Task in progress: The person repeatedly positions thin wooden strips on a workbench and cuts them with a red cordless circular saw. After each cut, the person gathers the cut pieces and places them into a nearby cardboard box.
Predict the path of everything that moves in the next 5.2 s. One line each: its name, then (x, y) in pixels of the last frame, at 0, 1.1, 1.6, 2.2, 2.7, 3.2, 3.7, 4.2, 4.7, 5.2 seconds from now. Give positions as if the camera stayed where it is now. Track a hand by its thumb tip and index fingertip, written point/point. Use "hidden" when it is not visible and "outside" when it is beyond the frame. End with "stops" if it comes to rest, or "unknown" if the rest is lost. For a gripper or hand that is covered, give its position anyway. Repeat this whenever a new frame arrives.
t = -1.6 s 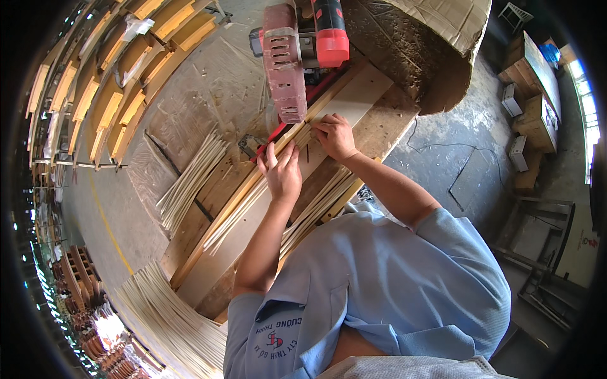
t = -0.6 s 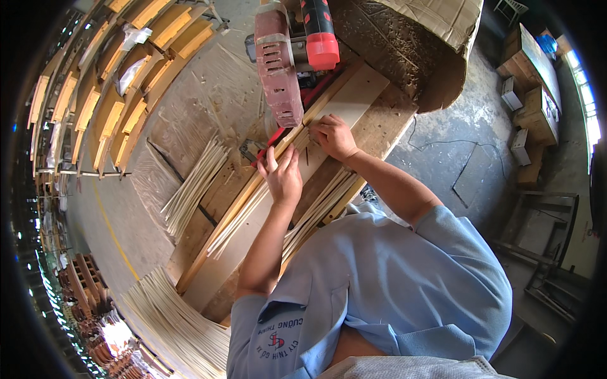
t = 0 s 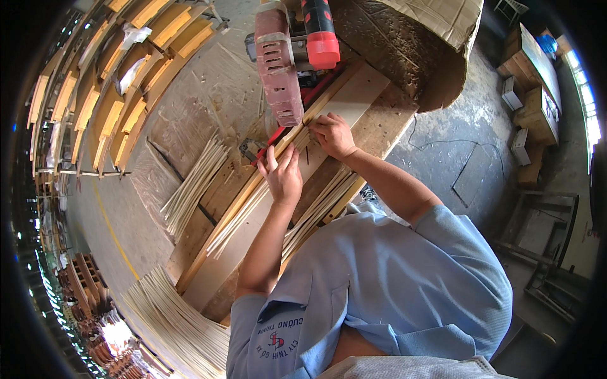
right hand: (314, 132)/(309, 127) (313, 132)/(309, 126) (305, 167)/(302, 139) (308, 170)/(304, 141) (308, 158)/(300, 133) (303, 167)/(300, 138) (303, 171)/(301, 141) (302, 171)/(299, 139) (302, 172)/(300, 140) (353, 63)/(345, 72)

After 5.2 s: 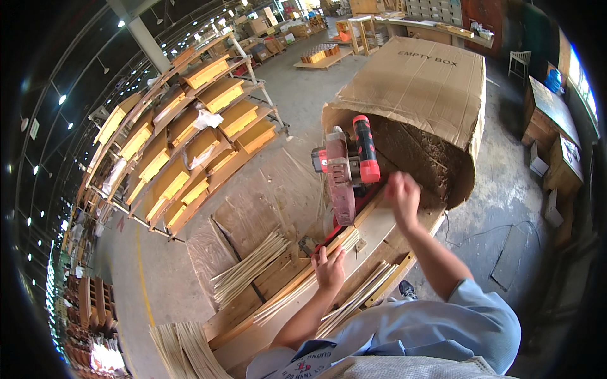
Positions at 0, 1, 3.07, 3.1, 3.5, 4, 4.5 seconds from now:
red circular miter saw: (346, 168) (351, 177) (359, 188) (359, 187) (359, 188) (358, 190) (357, 193)
left hand: (342, 255)/(345, 247) (338, 259)/(343, 249) (337, 260)/(338, 254) (337, 259)/(338, 253) (338, 258)/(339, 254) (339, 258)/(337, 250) (341, 255)/(334, 241)
right hand: (395, 175)/(389, 183) (352, 135)/(351, 136) (361, 220)/(356, 203) (362, 220)/(357, 203) (362, 222)/(359, 207) (364, 227)/(359, 209) (364, 231)/(359, 214)

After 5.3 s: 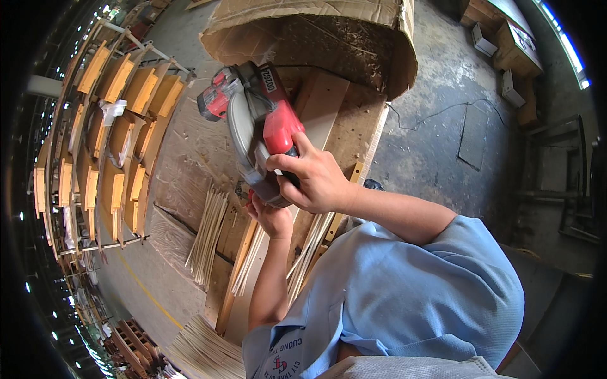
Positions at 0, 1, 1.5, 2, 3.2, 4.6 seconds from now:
red circular miter saw: (260, 128) (229, 104) stops
bundle of thin wooden strips: (256, 240) (258, 236) (261, 233) (255, 248) (207, 234) hidden
left hand: (282, 191)/(270, 182) (275, 195)/(276, 186) (280, 194)/(277, 185) (272, 219)/(258, 205) (216, 228)/(211, 229) (232, 222)/(238, 227)
right hand: (287, 183)/(270, 166) (276, 66)/(285, 51) (287, 186)/(287, 193) (257, 190)/(259, 195) (282, 222)/(287, 217) (404, 375)/outside

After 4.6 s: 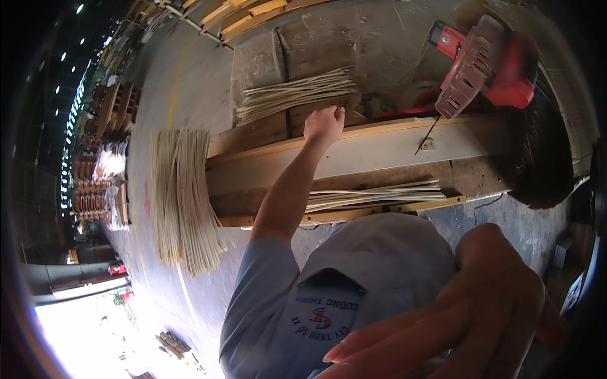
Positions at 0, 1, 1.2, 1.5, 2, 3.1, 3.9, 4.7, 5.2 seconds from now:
left hand: (342, 110)/(337, 118) (340, 111)/(333, 119) (340, 110)/(333, 117) (339, 110)/(330, 117) (318, 98)/(312, 94) stops
right hand: outside/(386, 374) (442, 340)/(429, 333) (428, 335)/(430, 317) (411, 321)/(426, 297) (440, 277)/(395, 261) (416, 307)/(382, 268) (405, 319)/(373, 279) (399, 321)/(369, 274) (393, 320)/(368, 266)

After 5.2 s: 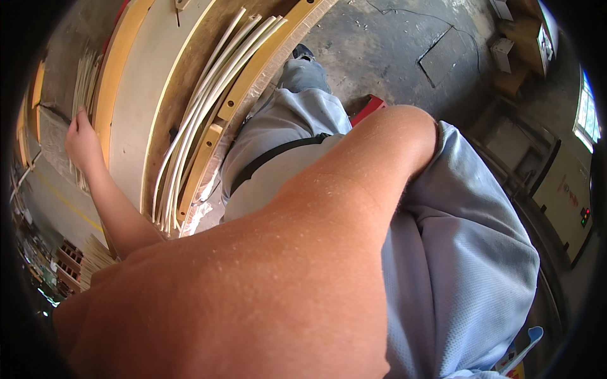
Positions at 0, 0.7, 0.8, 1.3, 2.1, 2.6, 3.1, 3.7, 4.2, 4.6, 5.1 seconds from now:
bundle of thin wooden strips: (199, 106) (199, 106) (199, 106) (199, 106) (199, 106) (200, 124) (203, 113) (202, 118) (194, 109) (203, 116) (174, 121)
left hand: (81, 108)/(82, 109) (81, 110)/(82, 112) (82, 112)/(84, 115) (88, 101)/(94, 102) (91, 99)/(97, 96) (93, 97)/(98, 96) (91, 99)/(97, 97) (92, 99)/(98, 100) (92, 99)/(99, 100) (85, 109)/(86, 104) (220, 131)/(221, 113)
right hand: outside/(194, 368) outside outside/(232, 377) (217, 96)/(208, 84) (216, 93)/(209, 85) (208, 100)/(207, 83) (216, 88)/(205, 77) (214, 87)/(216, 77) (215, 76)/(207, 73) (218, 81)/(213, 77) (201, 81)/(189, 72)

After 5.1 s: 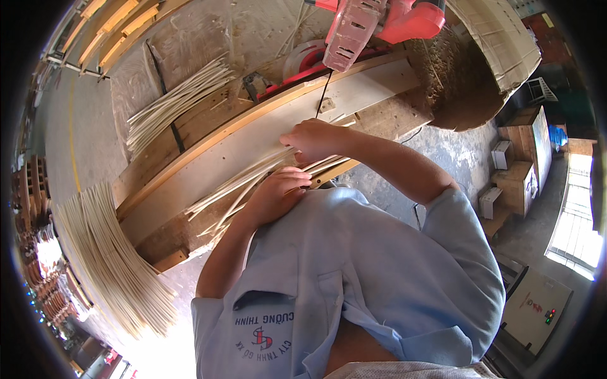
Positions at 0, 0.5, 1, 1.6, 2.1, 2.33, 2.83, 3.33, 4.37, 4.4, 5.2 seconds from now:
bundle of thin wooden strips: (261, 168) (171, 98) (172, 102) (222, 111) (183, 129) (218, 116) (266, 154) (272, 139) (265, 128) stops
left hand: (304, 192)/(310, 183) (297, 187)/(304, 178) (248, 135)/(225, 78) (275, 122)/(273, 92) (226, 106)/(233, 93) (259, 145)/(252, 134) (269, 157)/(263, 140) (254, 152)/(247, 153) (245, 139)/(239, 155) (246, 138)/(239, 155) (246, 132)/(240, 151)
right hand: (301, 158)/(296, 148) (256, 126)/(260, 118) (238, 137)/(240, 133) (238, 138)/(234, 123) (251, 133)/(250, 124) (292, 130)/(297, 126) (317, 138)/(322, 129) (295, 137)/(290, 117) (293, 147)/(297, 111) (294, 147)/(298, 110) (294, 143)/(303, 101)

